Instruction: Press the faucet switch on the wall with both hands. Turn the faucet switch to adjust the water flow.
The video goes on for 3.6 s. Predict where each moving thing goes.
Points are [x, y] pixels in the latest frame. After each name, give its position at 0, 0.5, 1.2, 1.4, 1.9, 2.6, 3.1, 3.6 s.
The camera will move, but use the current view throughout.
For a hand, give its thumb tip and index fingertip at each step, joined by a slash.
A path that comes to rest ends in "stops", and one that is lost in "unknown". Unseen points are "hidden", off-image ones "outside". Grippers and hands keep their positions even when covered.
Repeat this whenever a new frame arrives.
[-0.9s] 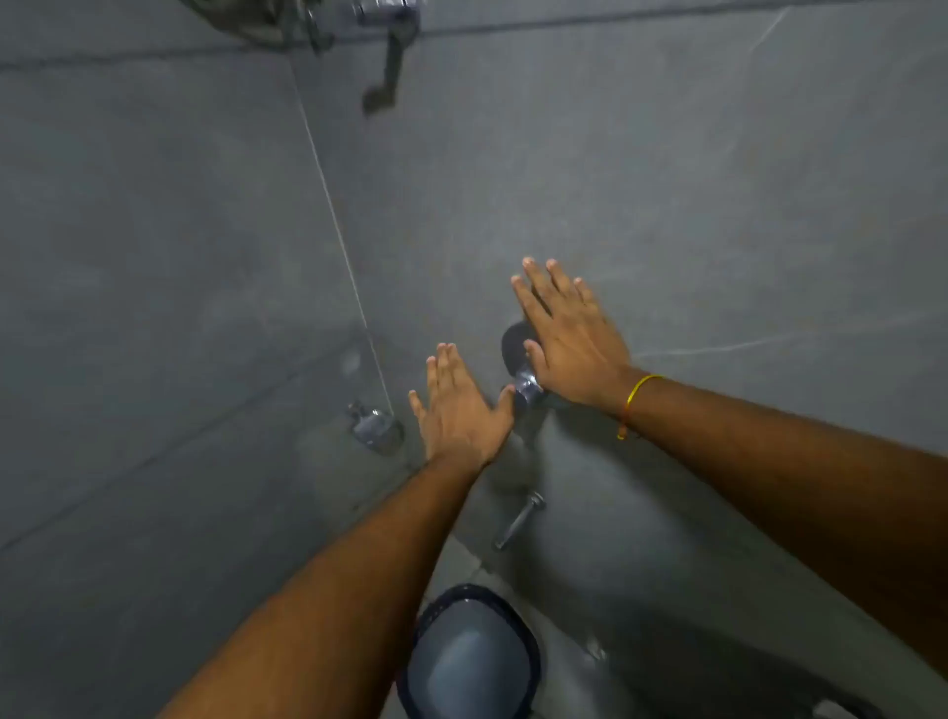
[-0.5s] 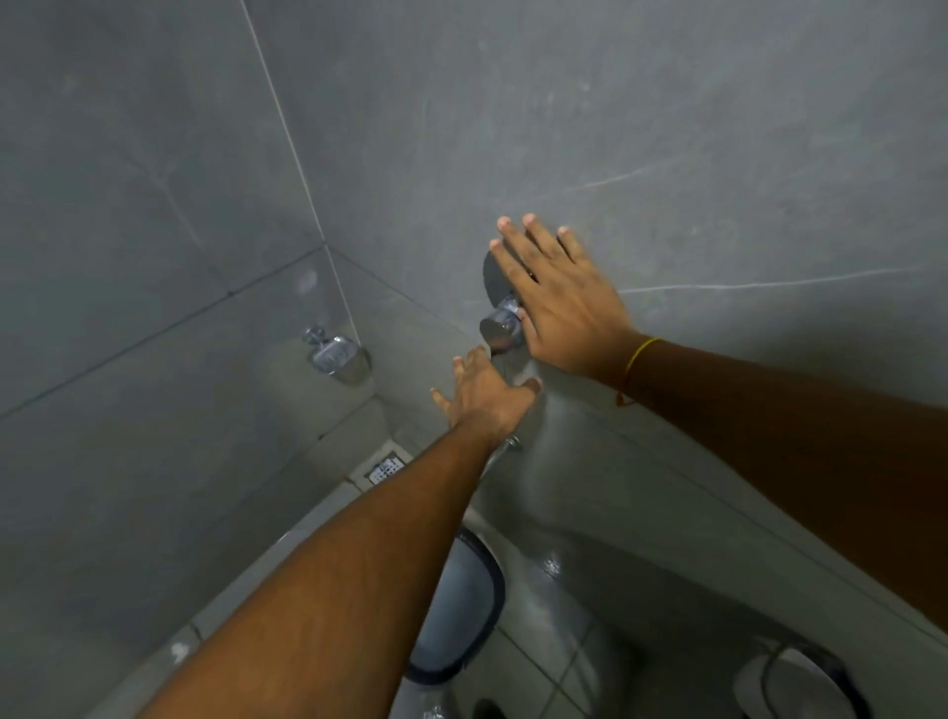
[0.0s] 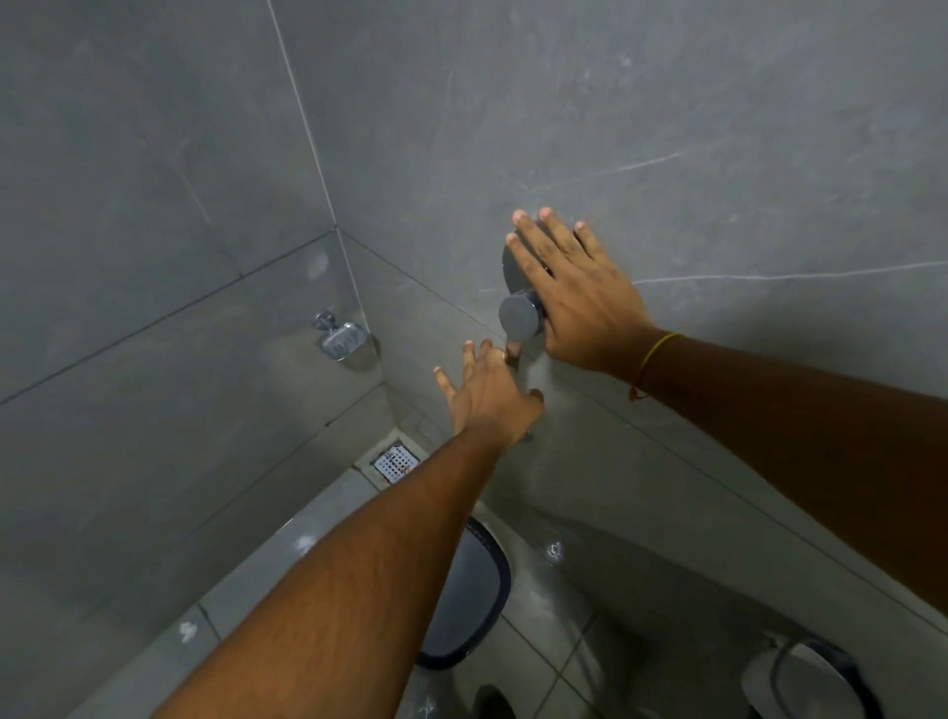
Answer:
left hand: [535, 392]/[511, 359] [491, 368]/[440, 304] [508, 358]/[459, 287] [507, 357]/[458, 287] [503, 364]/[457, 293] [511, 370]/[466, 301] [509, 370]/[465, 302] [491, 373]/[448, 305]
right hand: [537, 297]/[522, 227] [533, 305]/[514, 231] [542, 284]/[526, 226] [544, 284]/[524, 226] [547, 282]/[527, 231] [559, 262]/[560, 257] [572, 270]/[575, 271] [558, 263]/[564, 276]

